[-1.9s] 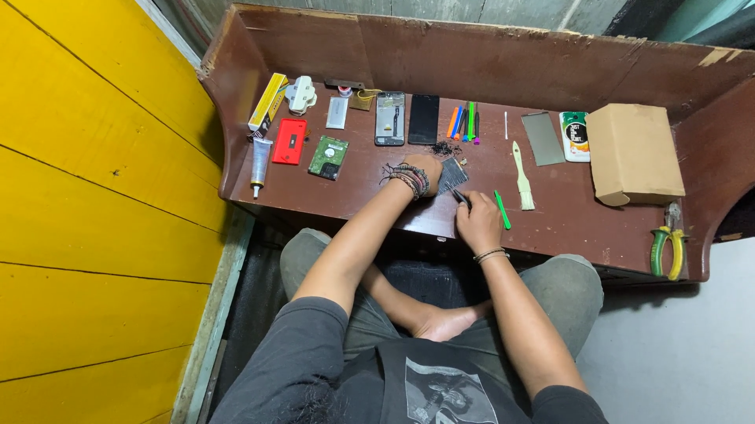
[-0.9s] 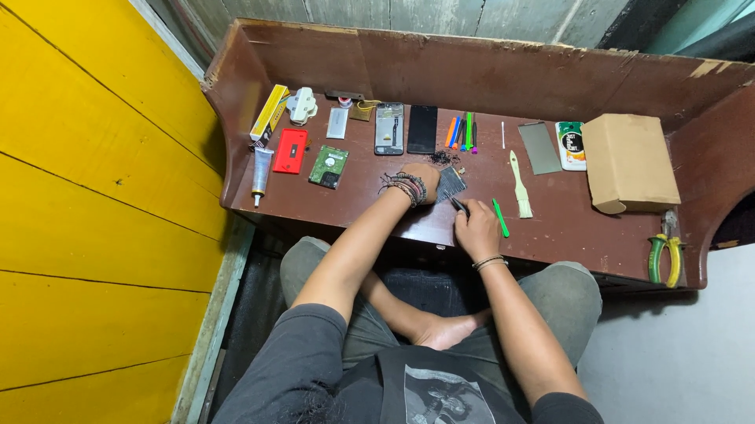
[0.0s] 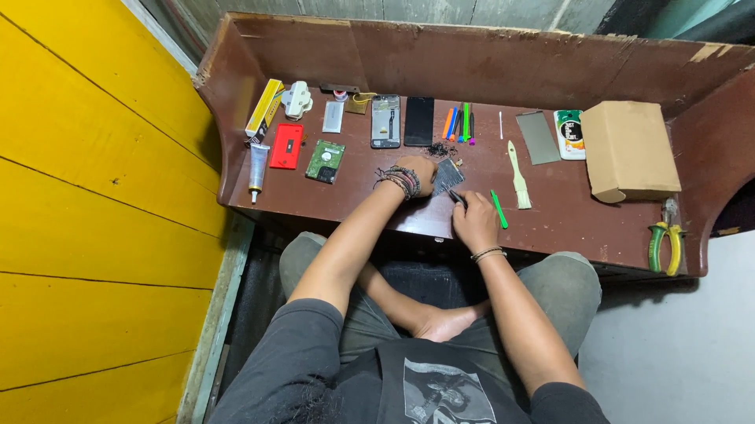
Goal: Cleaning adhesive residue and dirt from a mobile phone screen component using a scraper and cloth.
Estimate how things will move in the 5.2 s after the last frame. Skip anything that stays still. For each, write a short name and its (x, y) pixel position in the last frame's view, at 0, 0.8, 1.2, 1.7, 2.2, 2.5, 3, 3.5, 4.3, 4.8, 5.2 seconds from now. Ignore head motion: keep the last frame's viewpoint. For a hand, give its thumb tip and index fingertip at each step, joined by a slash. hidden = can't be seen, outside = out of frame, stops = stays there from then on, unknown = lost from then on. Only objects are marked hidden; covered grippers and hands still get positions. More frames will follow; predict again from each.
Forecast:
right hand: (460, 203)/(458, 197) (461, 204)/(459, 197) (461, 205)/(459, 198) (460, 205)/(459, 198) (460, 205)/(459, 198) (459, 205)/(457, 197) (450, 210)/(447, 199) (448, 208)/(443, 198) (448, 208)/(440, 201) (447, 208)/(441, 200) (453, 203)/(447, 193)

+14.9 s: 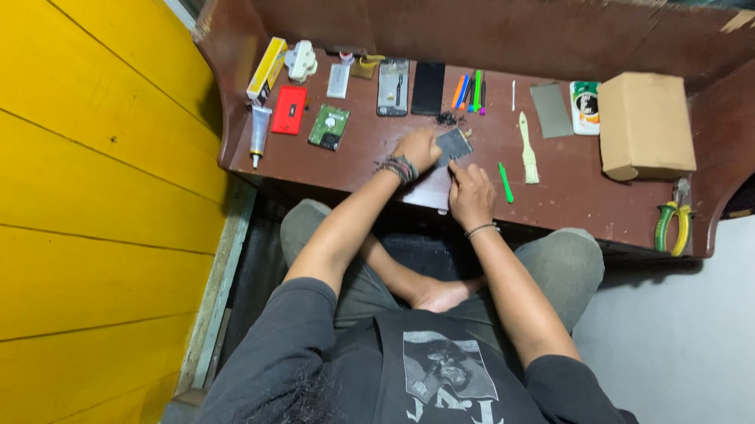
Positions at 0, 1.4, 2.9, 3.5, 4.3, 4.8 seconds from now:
dark phone screen panel: (447, 148) (445, 151) (447, 149) (436, 150) (424, 146) (434, 128)
small dark-handled metal scraper tool: hidden hidden hidden hidden (459, 159) (492, 116)
left hand: (435, 149)/(430, 148) (435, 149)/(431, 151) (435, 153)/(432, 147) (411, 134)/(401, 141) (420, 157)/(408, 151) (415, 133)/(424, 134)
right hand: (454, 179)/(449, 166) (452, 180)/(448, 166) (452, 181)/(448, 167) (450, 177)/(446, 163) (461, 170)/(459, 153) (484, 138)/(478, 123)

